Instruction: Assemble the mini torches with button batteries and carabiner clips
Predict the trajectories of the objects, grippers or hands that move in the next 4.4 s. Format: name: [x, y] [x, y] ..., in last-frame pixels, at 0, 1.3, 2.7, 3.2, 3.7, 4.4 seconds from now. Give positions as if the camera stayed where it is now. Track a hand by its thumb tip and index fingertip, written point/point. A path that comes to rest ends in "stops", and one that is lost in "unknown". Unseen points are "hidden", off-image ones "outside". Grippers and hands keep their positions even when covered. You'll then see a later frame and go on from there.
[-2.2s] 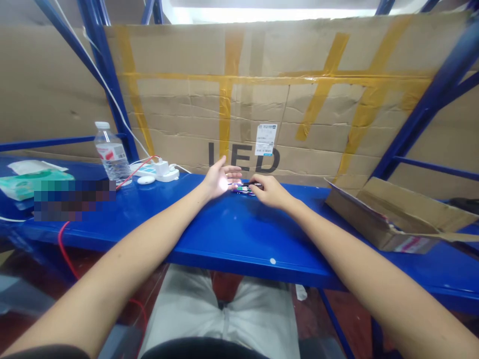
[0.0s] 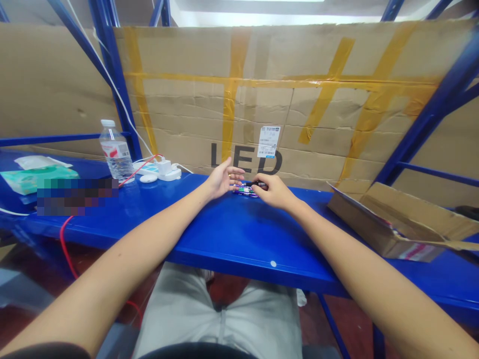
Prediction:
left hand: [231, 156]/[243, 172] [221, 153]/[241, 166] [245, 187]/[245, 184] [240, 184]/[242, 184] [238, 179]/[240, 180] [245, 181]/[248, 184]

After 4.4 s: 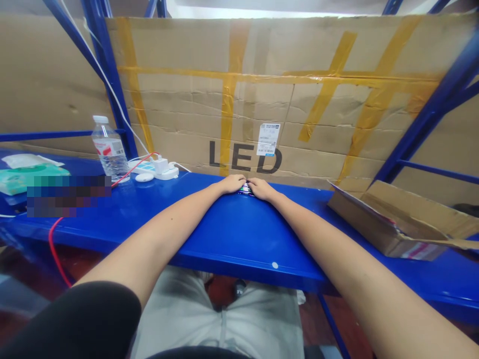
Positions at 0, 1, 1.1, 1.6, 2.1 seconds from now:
left hand: [245, 180]/[247, 183] [229, 178]/[230, 182] [222, 181]/[224, 182] [221, 184]/[222, 183] [220, 186]/[222, 184]
right hand: [249, 183]/[243, 184] [261, 186]/[255, 186] [266, 190]/[260, 188] [263, 192]/[261, 188] [263, 194]/[261, 191]

